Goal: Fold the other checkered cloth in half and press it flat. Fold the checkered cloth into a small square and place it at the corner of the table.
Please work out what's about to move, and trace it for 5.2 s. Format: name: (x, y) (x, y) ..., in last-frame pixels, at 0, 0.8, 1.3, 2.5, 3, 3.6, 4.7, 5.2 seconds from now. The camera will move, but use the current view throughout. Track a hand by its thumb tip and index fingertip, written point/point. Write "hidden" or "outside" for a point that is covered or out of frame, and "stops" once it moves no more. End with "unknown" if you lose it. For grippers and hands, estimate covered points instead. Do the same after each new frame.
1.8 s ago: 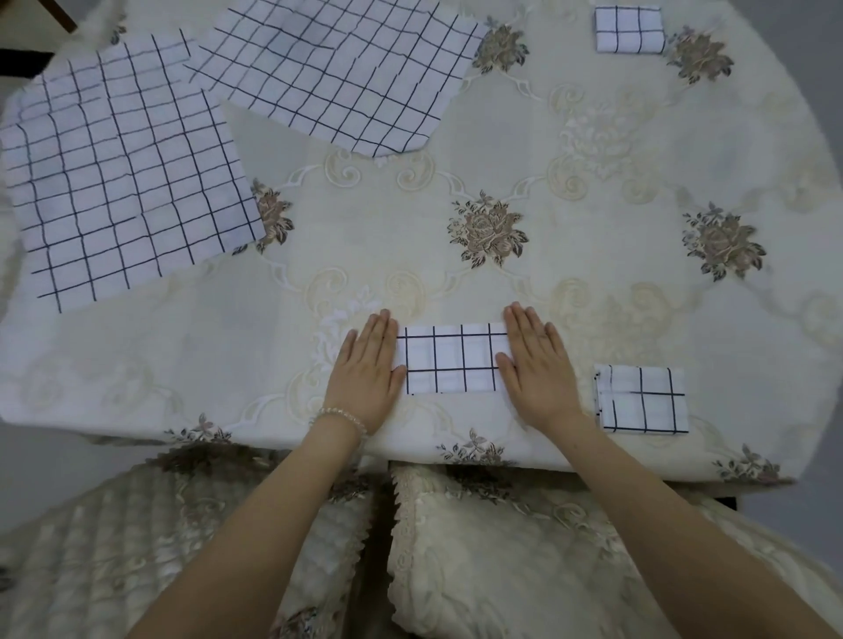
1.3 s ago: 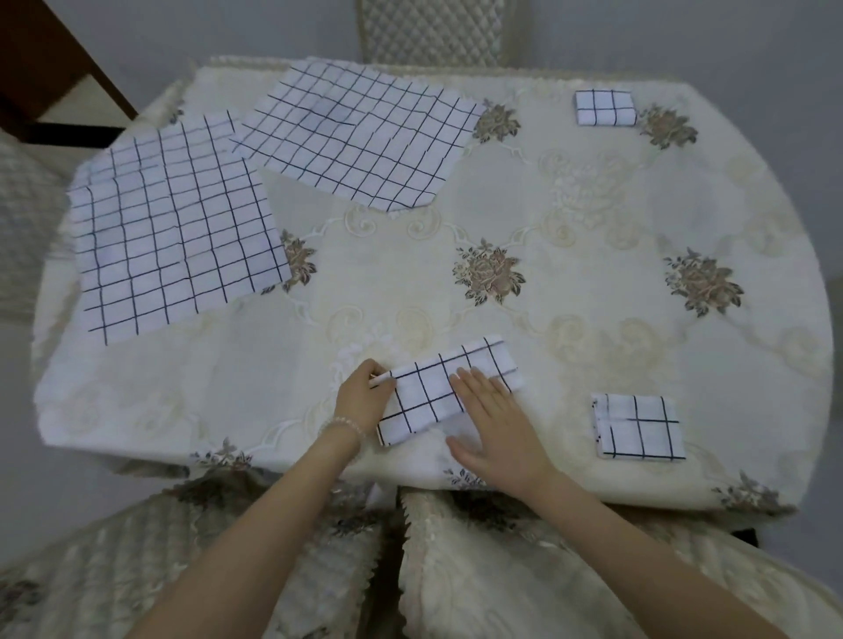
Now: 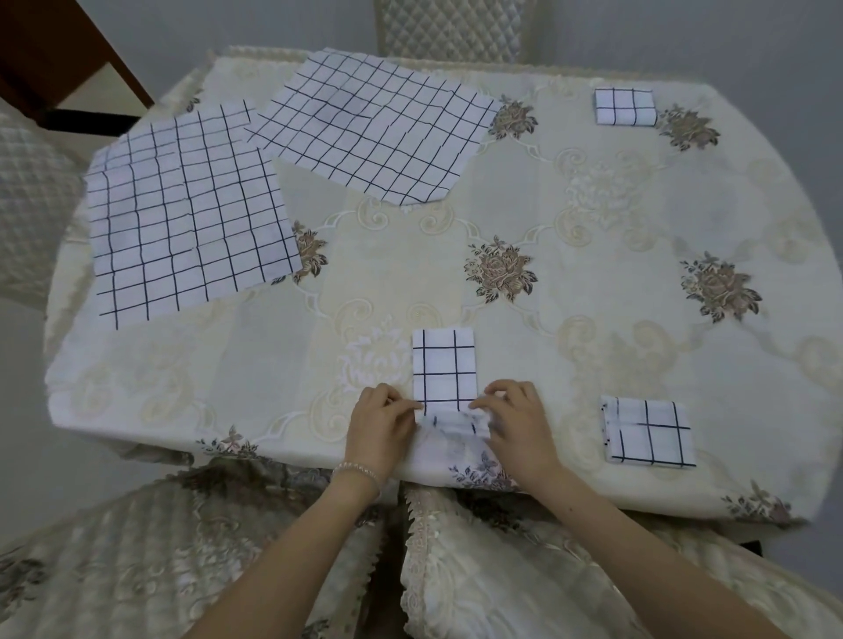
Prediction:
white checkered cloth: (447, 385) (442, 366) (431, 368) (372, 387) (336, 382) (334, 377) (320, 385) (320, 385)
left hand: (412, 417)/(417, 408) (412, 401)/(404, 385) (418, 388)/(417, 363) (317, 392)/(316, 360) (317, 395)/(305, 358) (303, 374)/(291, 348) unknown
right hand: (483, 414)/(475, 410) (472, 369)/(484, 392) (430, 358)/(435, 330) (401, 368)/(413, 385) (336, 387)/(337, 350) (332, 359)/(332, 335) outside outside

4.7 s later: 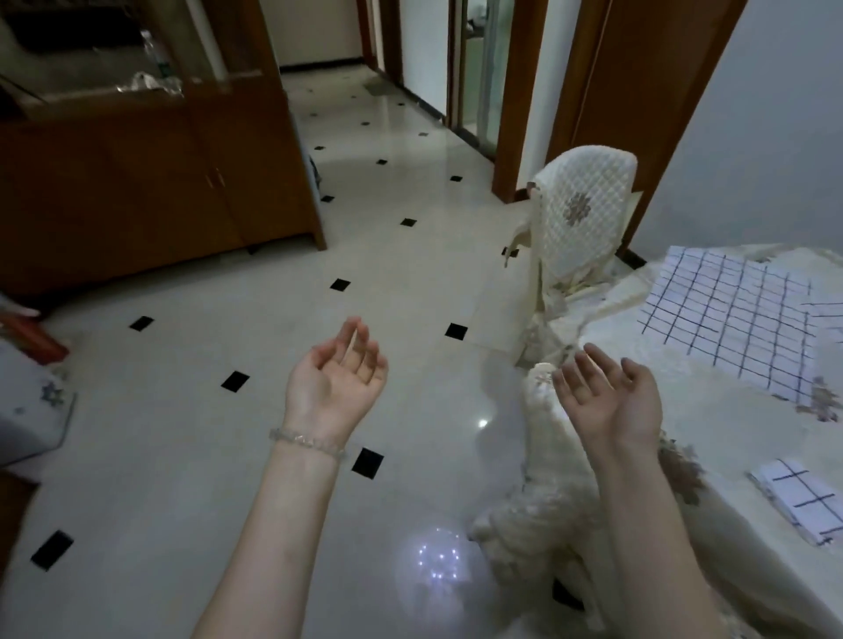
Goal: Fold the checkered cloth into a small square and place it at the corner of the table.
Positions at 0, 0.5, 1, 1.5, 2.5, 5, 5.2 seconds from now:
white checkered cloth: (731, 320) (731, 320) (731, 320) (731, 320) (731, 320) (701, 332) (689, 320)
left hand: (346, 344)/(361, 320) (324, 264)/(351, 254) (385, 172)/(404, 170) (463, 133)/(479, 134) (687, 189)/(695, 198) (728, 261)/(719, 281) (724, 234)/(716, 254)
right hand: (613, 359)/(581, 348) (526, 280)/(508, 272) (518, 202)/(506, 197) (543, 191)/(536, 182) (722, 260)/(721, 254) (738, 291)/(763, 308) (720, 306)/(743, 321)

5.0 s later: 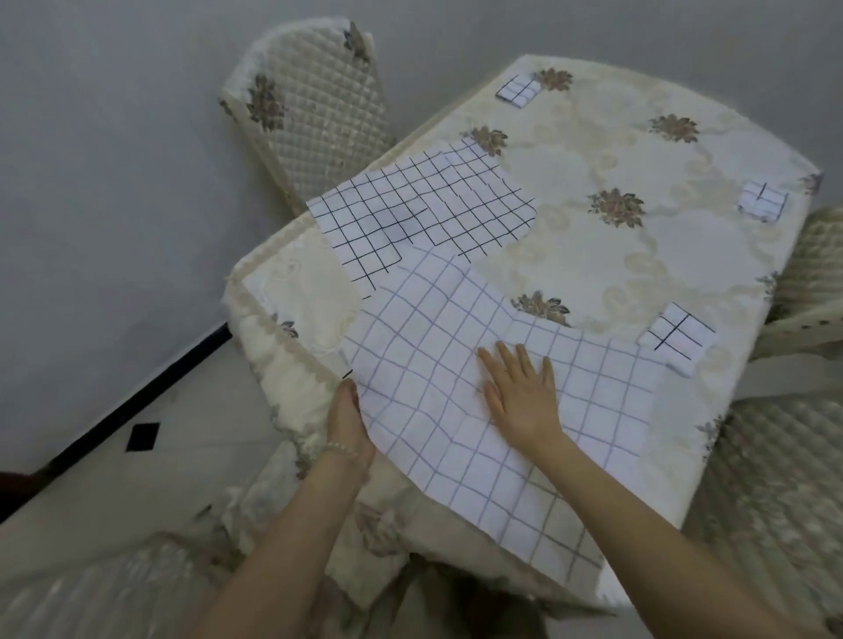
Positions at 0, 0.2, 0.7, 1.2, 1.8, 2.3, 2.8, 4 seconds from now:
white checkered cloth: (490, 408) (463, 421) (464, 416) (484, 420) (529, 420) (540, 446) (540, 447) (531, 447)
left hand: (347, 375)/(362, 381) (297, 384)/(313, 387) (319, 414)/(311, 412) (353, 383)/(348, 385) (548, 480)/(547, 485) (510, 461)/(509, 448) (486, 456)/(481, 423) (494, 356)/(493, 325)
right hand: (490, 380)/(485, 347) (481, 393)/(477, 364) (483, 407)/(492, 373) (515, 401)/(521, 368) (560, 398)/(569, 391) (602, 459)/(625, 450) (600, 449)/(621, 432) (585, 381)/(601, 357)

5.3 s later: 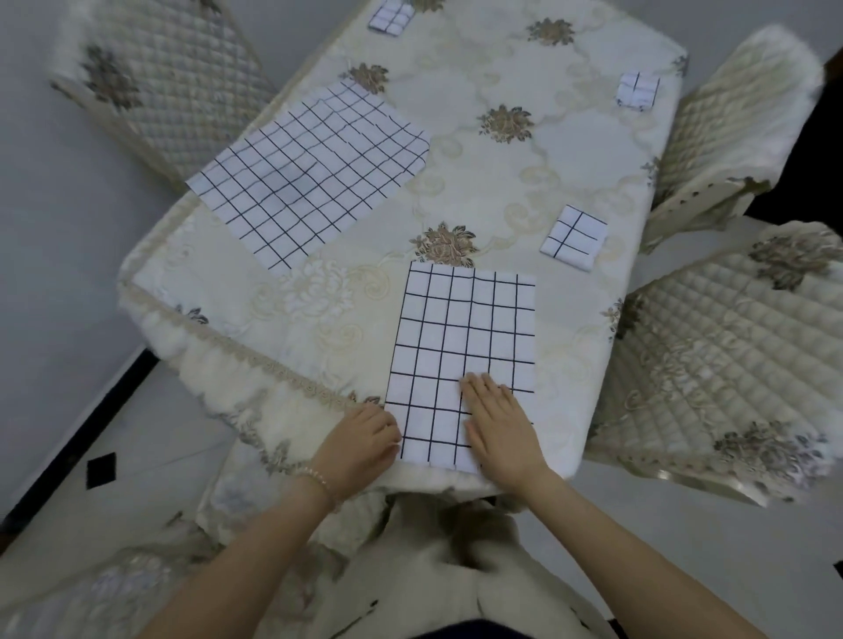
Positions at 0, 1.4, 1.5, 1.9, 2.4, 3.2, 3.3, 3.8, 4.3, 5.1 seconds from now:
white checkered cloth: (464, 365) (462, 341) (462, 339) (463, 333) stops
left hand: (394, 444)/(393, 444) (389, 336)/(380, 321) (394, 343)/(384, 331) (402, 317)/(400, 317) (401, 313)/(398, 309) (453, 326)/(452, 302) (433, 325)/(431, 296) (420, 325)/(414, 289) (419, 322)/(406, 291) (398, 358)/(387, 359)
right hand: (468, 417)/(468, 381) (523, 355)/(522, 354) (522, 342)/(520, 345) (518, 318)/(525, 309) (516, 314)/(531, 294) (516, 316)/(534, 297) (516, 315)/(534, 298) (402, 310)/(410, 282) (489, 329)/(501, 299) (489, 329)/(502, 299)

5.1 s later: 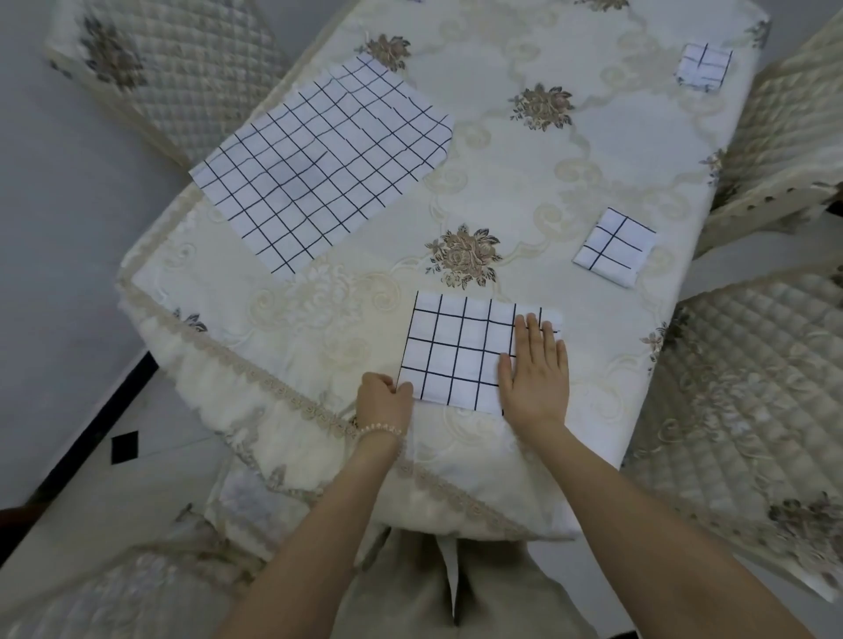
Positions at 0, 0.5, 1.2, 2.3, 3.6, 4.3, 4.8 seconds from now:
white checkered cloth: (477, 353) (486, 358) (492, 395) (482, 381) (478, 359) (476, 382) (489, 415)
left hand: (405, 383)/(393, 382) (417, 381)/(406, 374) (439, 389)/(425, 358) (407, 413)/(422, 404) (451, 361)/(437, 328) (433, 380)/(426, 383) (417, 438)/(423, 435)
right hand: (509, 354)/(526, 319) (466, 383)/(484, 331) (533, 371)/(533, 359) (545, 437)/(526, 414) (507, 356)/(522, 320) (501, 437)/(493, 387) (530, 458)/(518, 441)

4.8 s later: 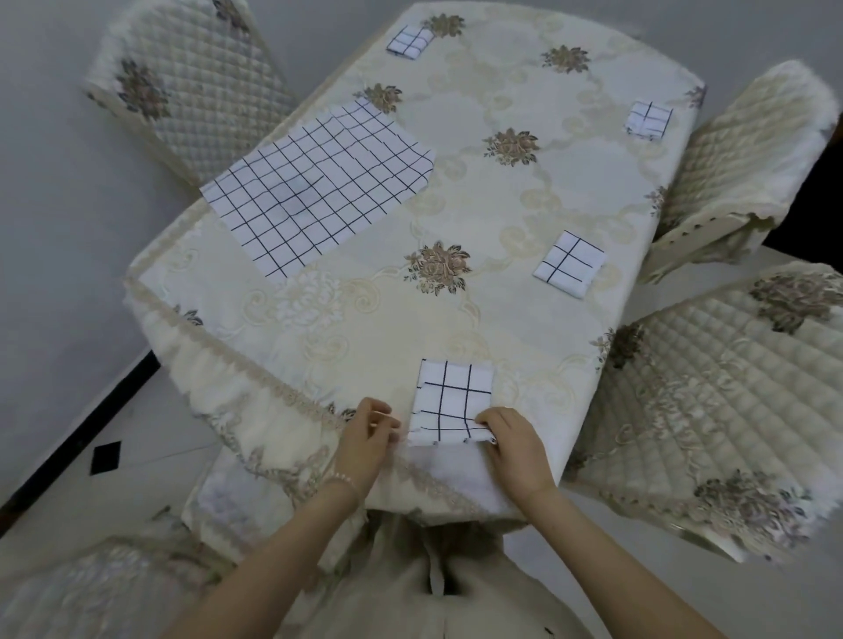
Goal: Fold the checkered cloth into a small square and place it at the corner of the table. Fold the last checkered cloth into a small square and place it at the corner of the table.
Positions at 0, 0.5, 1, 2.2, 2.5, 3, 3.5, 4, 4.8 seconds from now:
white checkered cloth: (452, 403) (448, 401) (445, 398) (443, 399) (407, 398) (308, 375) (294, 368) stops
left hand: (385, 419)/(391, 416) (423, 428)/(408, 440) (419, 417)/(410, 430) (420, 445)/(431, 423) (371, 449)/(385, 418) (284, 376)/(281, 363) (273, 375)/(271, 361) (278, 294)/(278, 278) (299, 260)/(306, 241)
right hand: (487, 441)/(478, 426) (479, 419)/(488, 429) (481, 402)/(484, 407) (474, 389)/(476, 373) (443, 395)/(447, 384) (354, 380)/(357, 371) (337, 374)/(343, 366) (341, 302)/(338, 306) (330, 272)/(329, 241)

